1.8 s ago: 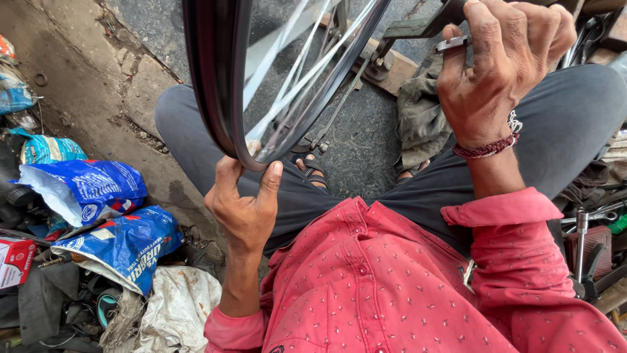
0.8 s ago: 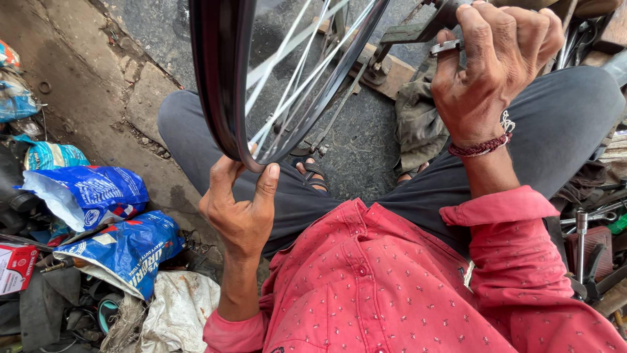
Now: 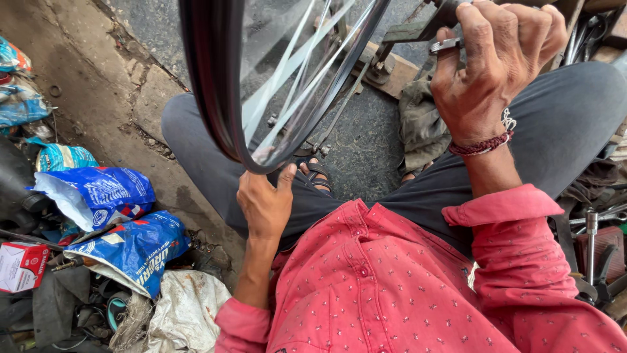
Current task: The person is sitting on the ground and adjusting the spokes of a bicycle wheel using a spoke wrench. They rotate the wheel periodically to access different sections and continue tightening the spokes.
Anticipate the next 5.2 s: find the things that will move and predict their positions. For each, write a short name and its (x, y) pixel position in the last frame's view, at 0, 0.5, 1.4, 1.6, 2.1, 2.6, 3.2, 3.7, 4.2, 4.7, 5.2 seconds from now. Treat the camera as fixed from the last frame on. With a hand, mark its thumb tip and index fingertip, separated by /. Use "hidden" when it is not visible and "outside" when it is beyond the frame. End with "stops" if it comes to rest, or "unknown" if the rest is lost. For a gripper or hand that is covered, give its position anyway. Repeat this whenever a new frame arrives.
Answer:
round metal spoke wrench: (446, 44) (447, 45) (448, 46) (447, 46) (447, 46) (357, 131) (300, 116) (304, 120) (326, 120) (323, 122) (331, 118)
left hand: (293, 160)/(266, 142) (277, 165)/(252, 151) (277, 165)/(249, 151) (278, 166)/(250, 152) (279, 166)/(254, 155) (279, 166)/(252, 153) (282, 164)/(257, 149) (283, 166)/(259, 150) (275, 168)/(240, 151) (268, 169)/(226, 149) (267, 168)/(222, 147)
right hand: (458, 42)/(461, 12) (462, 43)/(460, 9) (467, 47)/(462, 10) (466, 48)/(460, 11) (466, 45)/(461, 10) (359, 126)/(353, 110) (301, 115)/(299, 101) (306, 126)/(298, 116) (327, 120)/(319, 110) (325, 124)/(319, 115) (332, 118)/(327, 113)

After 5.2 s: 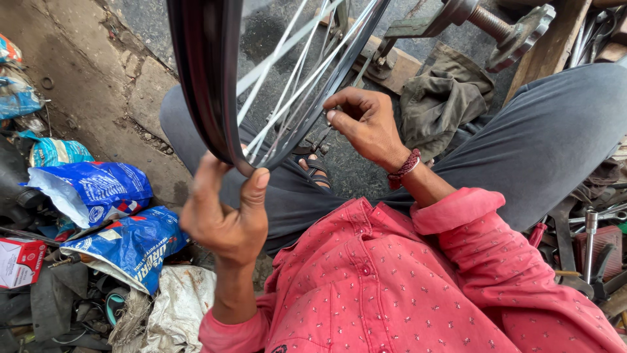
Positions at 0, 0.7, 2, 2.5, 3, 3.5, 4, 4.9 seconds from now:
black-rimmed bicycle wheel: (271, 71) (266, 74) (265, 75) (263, 74) (266, 71) (272, 73) (276, 73) (288, 72)
round metal spoke wrench: (331, 115) (335, 111) (335, 109) (336, 108) (336, 108) (330, 113) (306, 119) (308, 121)
left hand: (265, 169)/(219, 147) (274, 170)/(237, 151) (275, 168)/(246, 152) (287, 160)/(268, 144) (286, 162)/(265, 145) (283, 164)/(260, 146) (284, 163)/(263, 145) (286, 164)/(266, 146)
right hand: (331, 115)/(327, 110) (335, 109)/(330, 104) (337, 107)/(332, 102) (337, 107)/(332, 101) (337, 106)/(333, 100) (331, 114)/(324, 103) (306, 125)/(302, 105) (309, 126)/(303, 112)

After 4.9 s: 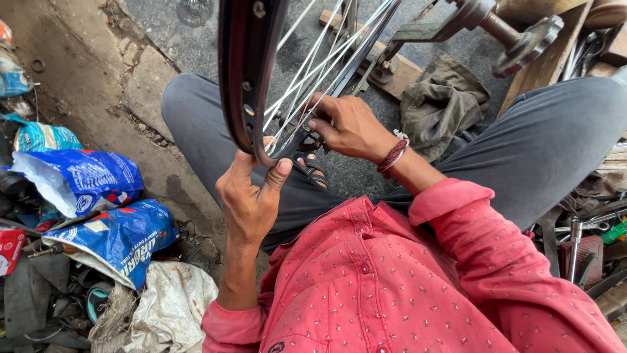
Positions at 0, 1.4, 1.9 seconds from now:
right hand: (311, 125)/(305, 110) (318, 118)/(319, 111) (313, 120)/(308, 103)

